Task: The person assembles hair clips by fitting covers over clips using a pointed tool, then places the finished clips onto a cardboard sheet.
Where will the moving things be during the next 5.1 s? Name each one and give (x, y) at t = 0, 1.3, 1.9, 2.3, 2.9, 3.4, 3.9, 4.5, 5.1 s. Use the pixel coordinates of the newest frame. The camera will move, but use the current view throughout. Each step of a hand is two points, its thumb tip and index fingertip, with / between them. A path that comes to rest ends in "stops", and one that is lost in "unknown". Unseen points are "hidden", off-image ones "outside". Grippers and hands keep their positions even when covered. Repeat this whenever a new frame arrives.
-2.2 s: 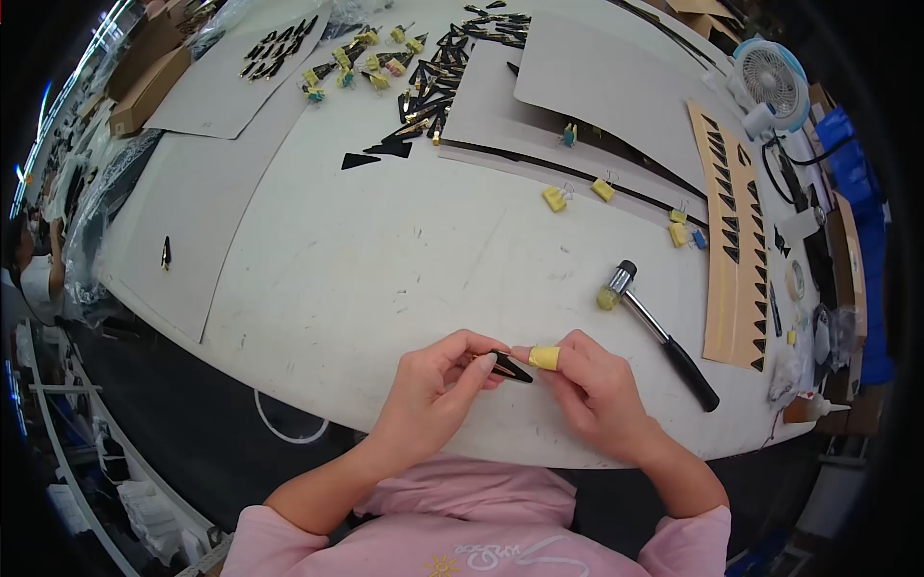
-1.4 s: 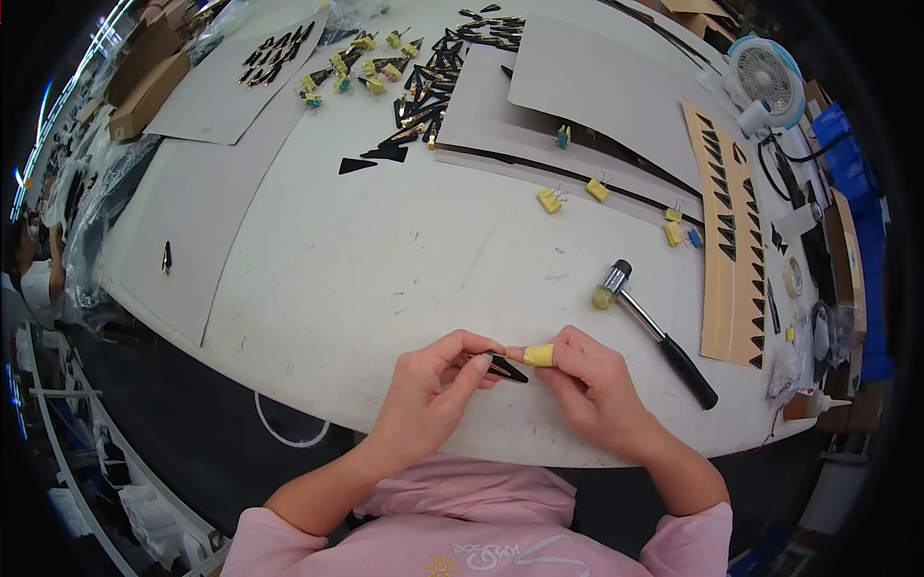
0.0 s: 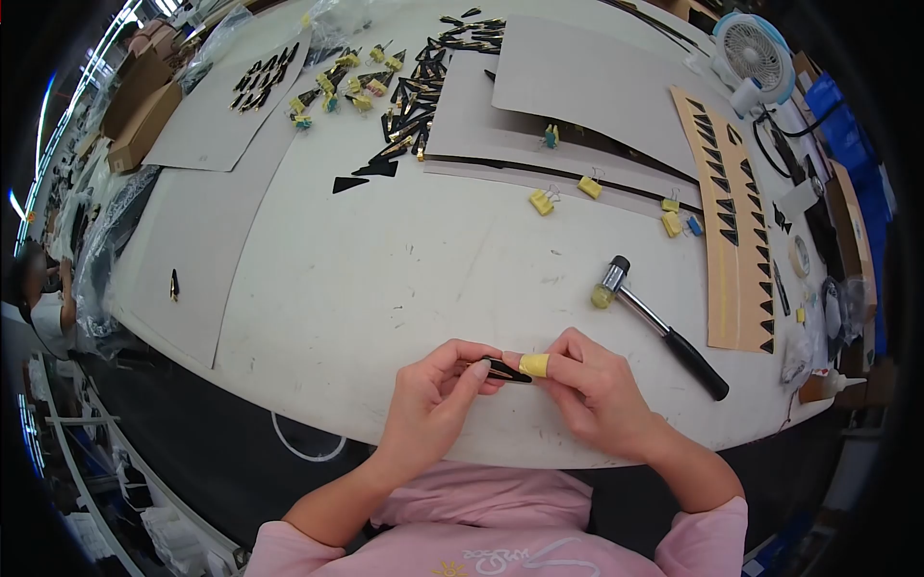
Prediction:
green-handled awl: hidden (530, 366) (551, 373) (536, 362) (534, 370) (541, 369) (562, 366) (534, 374) (533, 376)
right hand: (550, 384)/(539, 372) (542, 381)/(531, 364) (549, 379)/(527, 358) (549, 372)/(522, 353) (545, 378)/(525, 359) (542, 378)/(525, 359) (551, 387)/(519, 368) (544, 376)/(535, 368) (549, 382)/(533, 368)

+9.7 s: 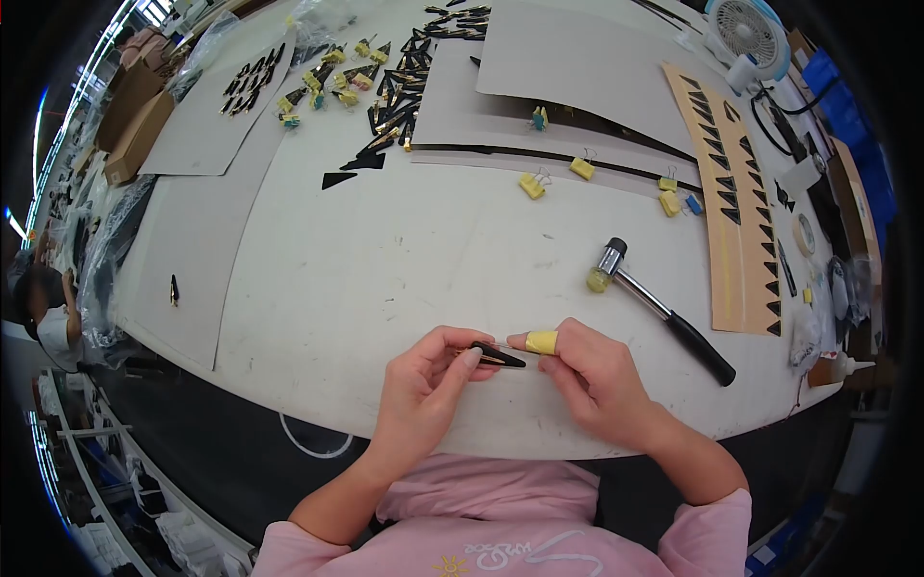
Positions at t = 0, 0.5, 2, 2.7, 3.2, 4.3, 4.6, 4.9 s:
green-handled awl: (534, 353) (528, 367) (530, 363) (534, 361) (540, 360) (520, 367) (537, 347) (531, 359)
right hand: (552, 361)/(523, 341) (546, 368)/(527, 357) (542, 366)/(520, 350) (537, 371)/(531, 358) (545, 372)/(528, 362) (553, 364)/(526, 352) (549, 359)/(518, 335) (543, 367)/(540, 359)

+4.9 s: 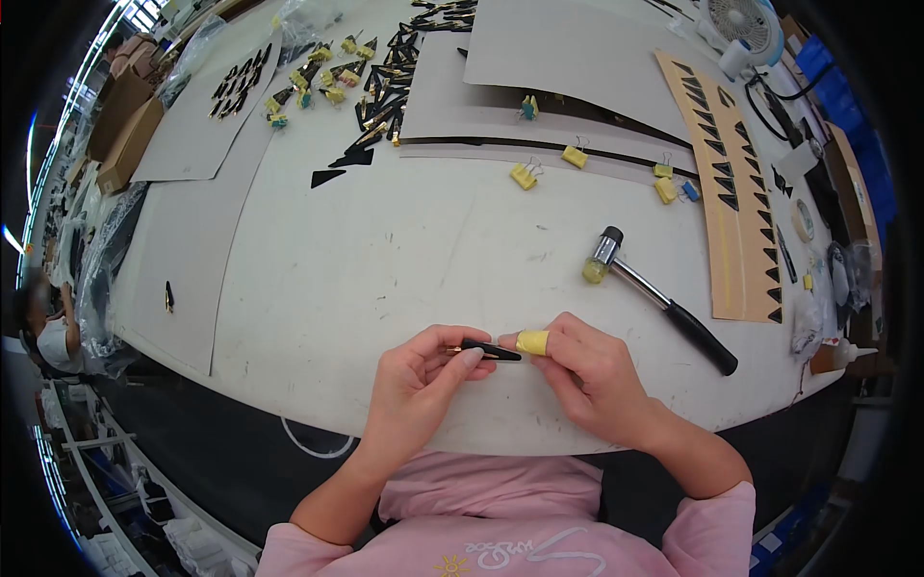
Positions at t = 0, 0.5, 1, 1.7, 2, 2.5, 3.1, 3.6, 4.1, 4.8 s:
right hand: (540, 361)/(537, 353) (544, 368)/(536, 360) (531, 363)/(526, 355) (540, 356)/(515, 340) (540, 361)/(519, 345) (547, 363)/(504, 347) (542, 360)/(532, 355) (535, 359)/(531, 355) (545, 363)/(510, 344) (543, 364)/(509, 347)

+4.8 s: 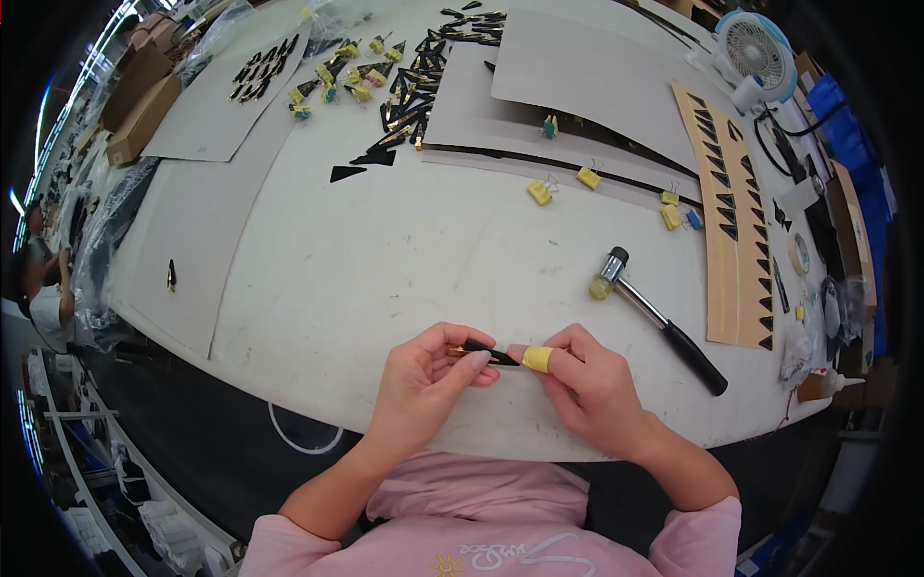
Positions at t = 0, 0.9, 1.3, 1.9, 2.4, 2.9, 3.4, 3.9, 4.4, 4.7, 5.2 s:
black triangular hair clip with gold base: (487, 352) (481, 351) (504, 356) (506, 349) (502, 345) (511, 326) (510, 328) (509, 327) (508, 334) (503, 336) (510, 332)
green-handled awl: (527, 368) (539, 391) (557, 353) (539, 331) (534, 341) (556, 328) stops
left hand: (482, 354)/(488, 340) (482, 356)/(489, 342) (493, 353)/(502, 341) (503, 326)/(502, 329) (494, 320)/(494, 328) (502, 330)/(505, 310) (501, 330)/(502, 316) (506, 326)/(506, 318) (507, 326)/(502, 322) (509, 326)/(506, 324) (496, 319)/(498, 322)
right hand: (547, 371)/(518, 352) (546, 377)/(520, 361) (525, 368)/(545, 368) (514, 338)/(530, 345) (514, 354)/(524, 349) (535, 345)/(524, 320) (532, 343)/(529, 333) (529, 317)/(530, 331) (524, 326)/(529, 334) (528, 329)/(539, 340) (529, 338)/(536, 331)

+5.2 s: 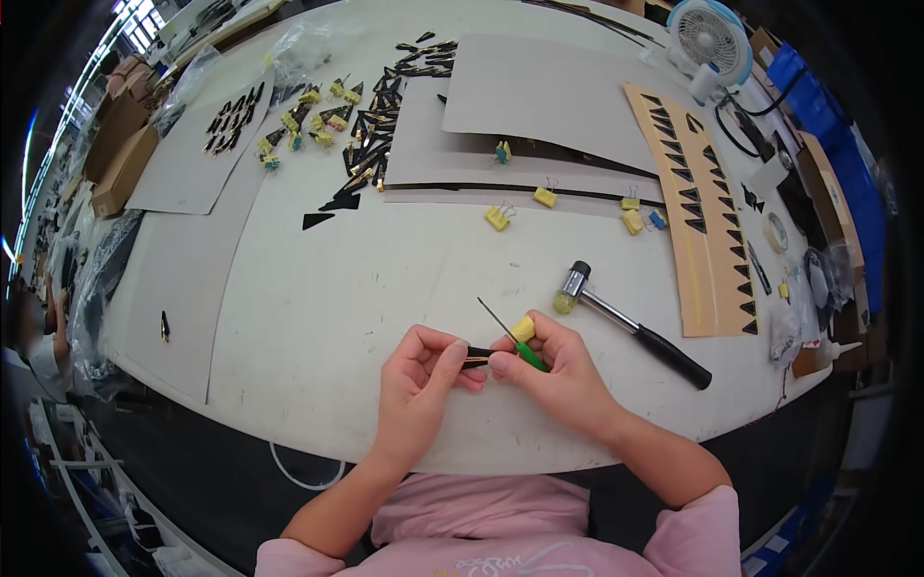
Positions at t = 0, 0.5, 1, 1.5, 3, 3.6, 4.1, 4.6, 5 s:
black triangular hair clip with gold base: (475, 356) (478, 362) (482, 361) (468, 351) (467, 358) (454, 358) stops
green-handled awl: (518, 343) (509, 335) (528, 329) (526, 335) (521, 354) (531, 369) (524, 374) (516, 380) (514, 378)
left hand: (460, 346)/(464, 347) (465, 349)/(466, 352) (465, 352)/(462, 351) (458, 349)/(457, 338) (477, 365)/(472, 346) (468, 365)/(460, 347) stops
right hand: (494, 360)/(501, 353) (486, 344)/(491, 353) (488, 342)/(504, 362) (497, 354)/(485, 347) (501, 365)/(495, 352) (533, 373)/(510, 357) (526, 377)/(527, 372) (525, 387)/(514, 370) (525, 384)/(521, 373)

